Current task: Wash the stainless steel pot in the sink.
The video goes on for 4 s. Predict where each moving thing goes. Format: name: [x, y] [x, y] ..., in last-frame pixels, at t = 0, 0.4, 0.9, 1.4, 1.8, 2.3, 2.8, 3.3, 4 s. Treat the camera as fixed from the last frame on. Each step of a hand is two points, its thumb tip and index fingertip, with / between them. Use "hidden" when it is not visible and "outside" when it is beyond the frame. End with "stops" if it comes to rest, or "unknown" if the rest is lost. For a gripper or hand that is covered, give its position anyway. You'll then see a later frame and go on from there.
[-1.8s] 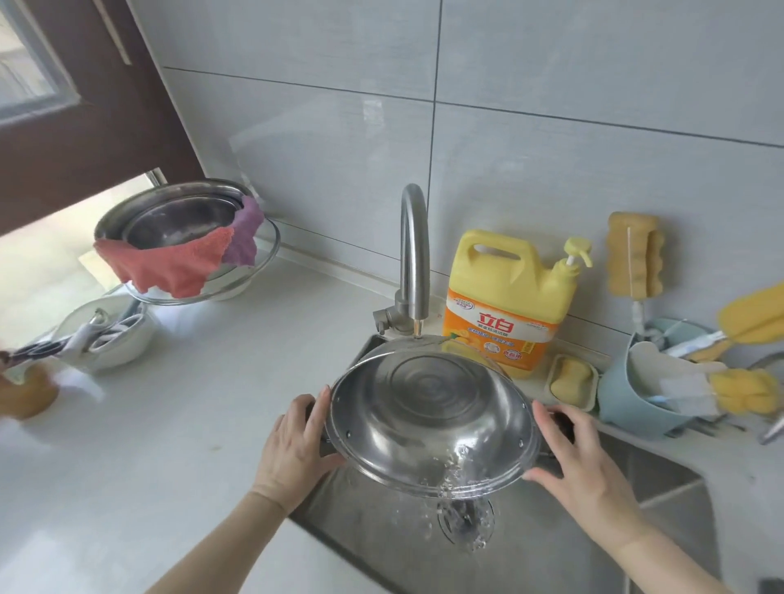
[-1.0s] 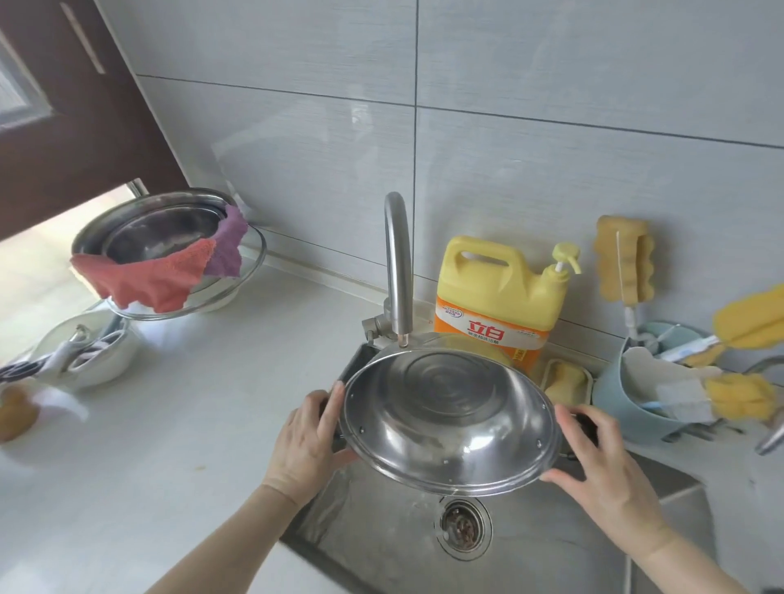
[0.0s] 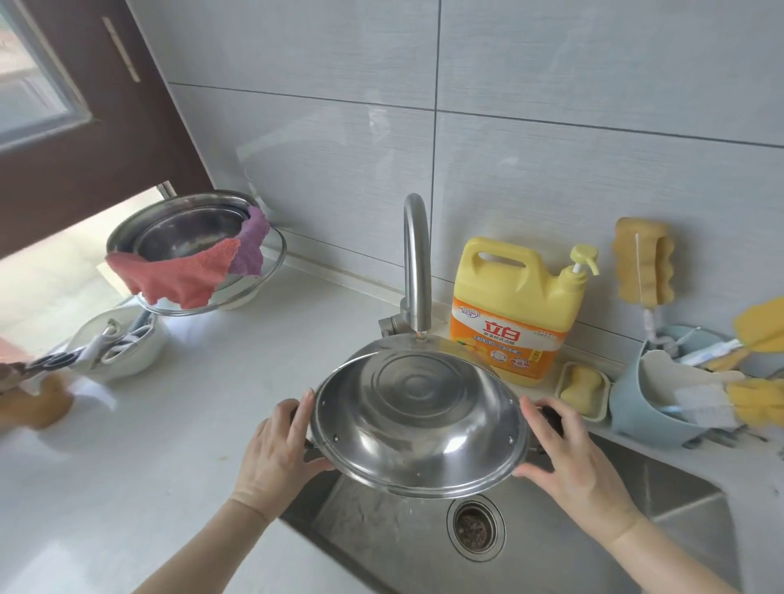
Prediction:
stainless steel pot: [420, 414] [516, 438] [466, 426] [373, 416] [448, 414] [424, 418] [464, 433] [543, 448] [392, 413]
left hand: [339, 456]/[307, 386] [416, 453]/[388, 382] [376, 460]/[352, 385] [299, 467]/[262, 400] [363, 457]/[333, 378] [342, 462]/[311, 387] [372, 463]/[344, 385] [428, 463]/[408, 373] [319, 453]/[282, 394]
right hand: [517, 484]/[523, 386] [611, 483]/[625, 441] [561, 500]/[582, 401] [475, 471]/[469, 372] [545, 497]/[549, 383] [521, 494]/[522, 383] [558, 519]/[575, 408] [652, 513]/[666, 443] [497, 473]/[490, 373]

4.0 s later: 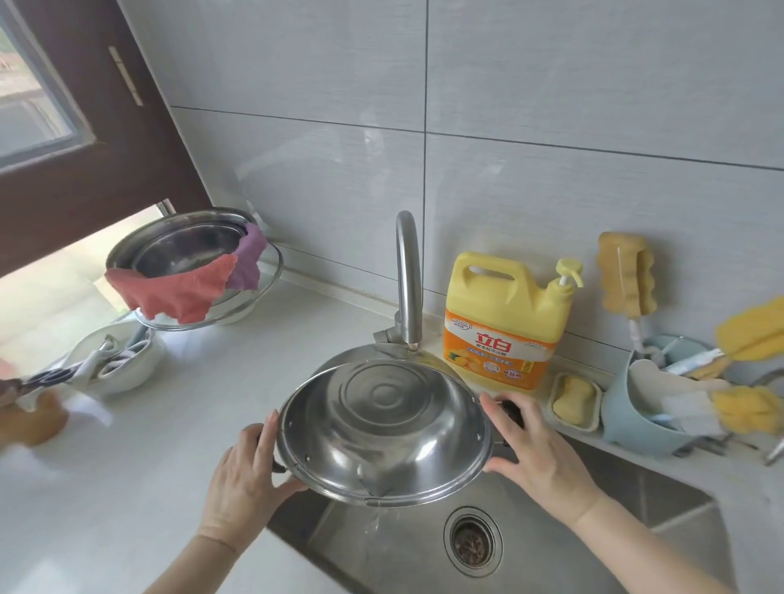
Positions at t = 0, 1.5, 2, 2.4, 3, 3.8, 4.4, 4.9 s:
stainless steel pot: [385, 424] [482, 437] [543, 431] [495, 468] [416, 457] [449, 488] [462, 431] [538, 414]
left hand: [313, 465]/[276, 407] [391, 464]/[361, 391] [435, 449]/[412, 366] [392, 492]/[402, 379] [315, 450]/[357, 352] [331, 469]/[376, 406] [372, 471]/[362, 367] [409, 431]/[377, 366]
right hand: [489, 483]/[481, 383] [566, 503]/[587, 410] [640, 506]/[685, 413] [608, 534]/[577, 394] [502, 551]/[504, 427] [575, 556]/[525, 443] [558, 510]/[576, 408] [665, 500]/[731, 444]

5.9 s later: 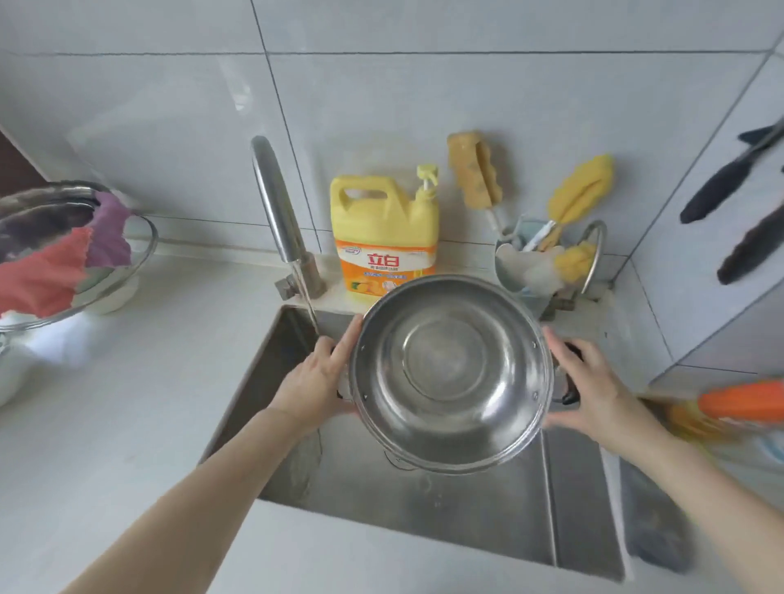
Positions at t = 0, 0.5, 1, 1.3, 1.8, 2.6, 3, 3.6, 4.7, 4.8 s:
stainless steel pot: [450, 372] [439, 444] [438, 445] [440, 442] [439, 445] [433, 440] [433, 389] outside [486, 264] [484, 275]
left hand: [374, 413]/[357, 312] [372, 467]/[382, 389] [369, 453]/[366, 402] [291, 320]/[291, 319] [317, 301]/[303, 291] [362, 469]/[367, 388] [353, 428]/[352, 329] [262, 143]/outside [330, 318]/[358, 162] [325, 321]/[356, 181]
right hand: [538, 427]/[548, 323] [503, 476]/[499, 399] [502, 477]/[496, 404] [507, 480]/[495, 403] [500, 475]/[498, 403] [503, 480]/[501, 405] [518, 439]/[529, 353] unknown

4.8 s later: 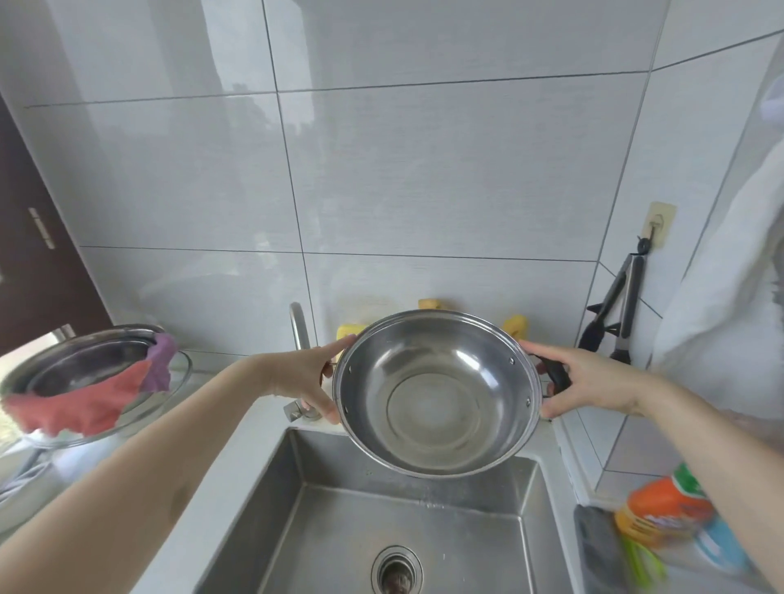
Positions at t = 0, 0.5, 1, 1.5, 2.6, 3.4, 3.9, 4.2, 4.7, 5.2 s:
stainless steel pot: [436, 393] [441, 415] [554, 481] outside hidden hidden hidden hidden hidden hidden
left hand: [337, 424]/[359, 335] [338, 429]/[381, 347] [439, 456]/[486, 374] outside unknown
right hand: [539, 426]/[509, 344] [551, 455]/[526, 374] outside/[702, 468] unknown

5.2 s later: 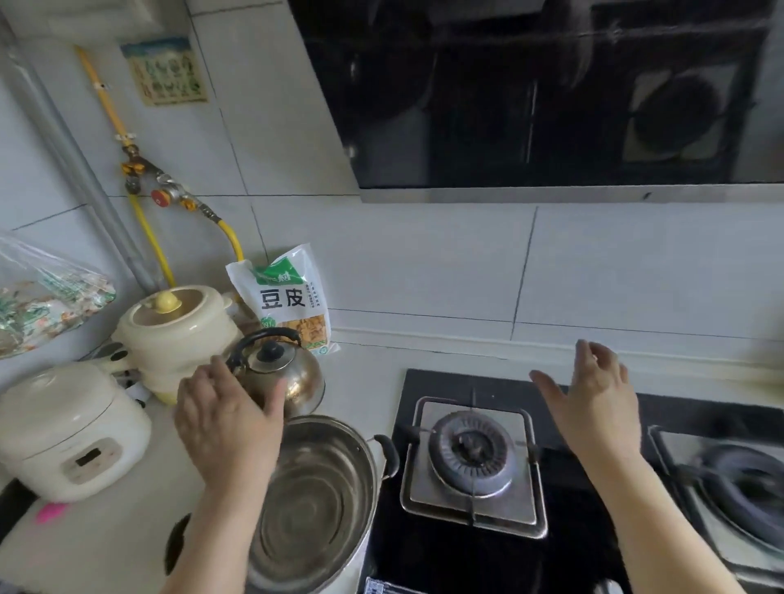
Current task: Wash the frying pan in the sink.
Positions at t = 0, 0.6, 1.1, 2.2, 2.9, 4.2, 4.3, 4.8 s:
left hand: [277, 383]/[211, 366] [750, 376]/[653, 316] outside unknown
right hand: [536, 376]/[579, 357] outside unknown

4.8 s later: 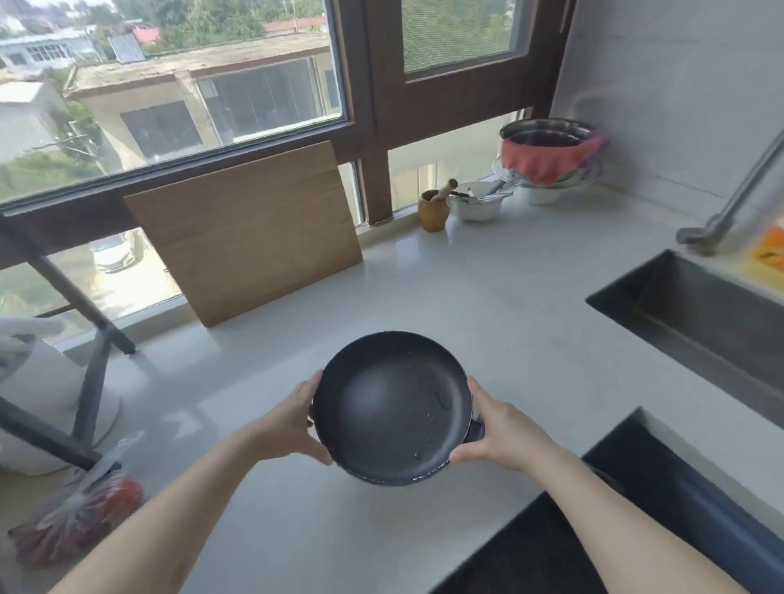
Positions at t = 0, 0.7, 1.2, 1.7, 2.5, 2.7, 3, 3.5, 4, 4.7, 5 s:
black frying pan: [392, 408] [706, 309] [740, 315] [685, 353] [682, 361] [674, 359] [672, 360] [673, 360] [670, 360] [717, 314] [741, 289]
left hand: [333, 458]/[340, 370] [636, 329]/[651, 264] [680, 318]/[698, 281] [639, 360]/[633, 310] [662, 331]/[642, 309] [710, 254]/[695, 249] [692, 234]/[692, 241] [681, 287]/[663, 273] [633, 359]/[629, 320] [670, 299]/[707, 263] [677, 299]/[699, 250]
right hand: [449, 461]/[456, 373] [774, 362]/outside outside [723, 385]/[757, 364] [713, 394]/[742, 370] [712, 391]/[740, 366] [711, 394]/[736, 367] [707, 392]/[738, 367] [705, 394]/[737, 364] [749, 364]/outside outside

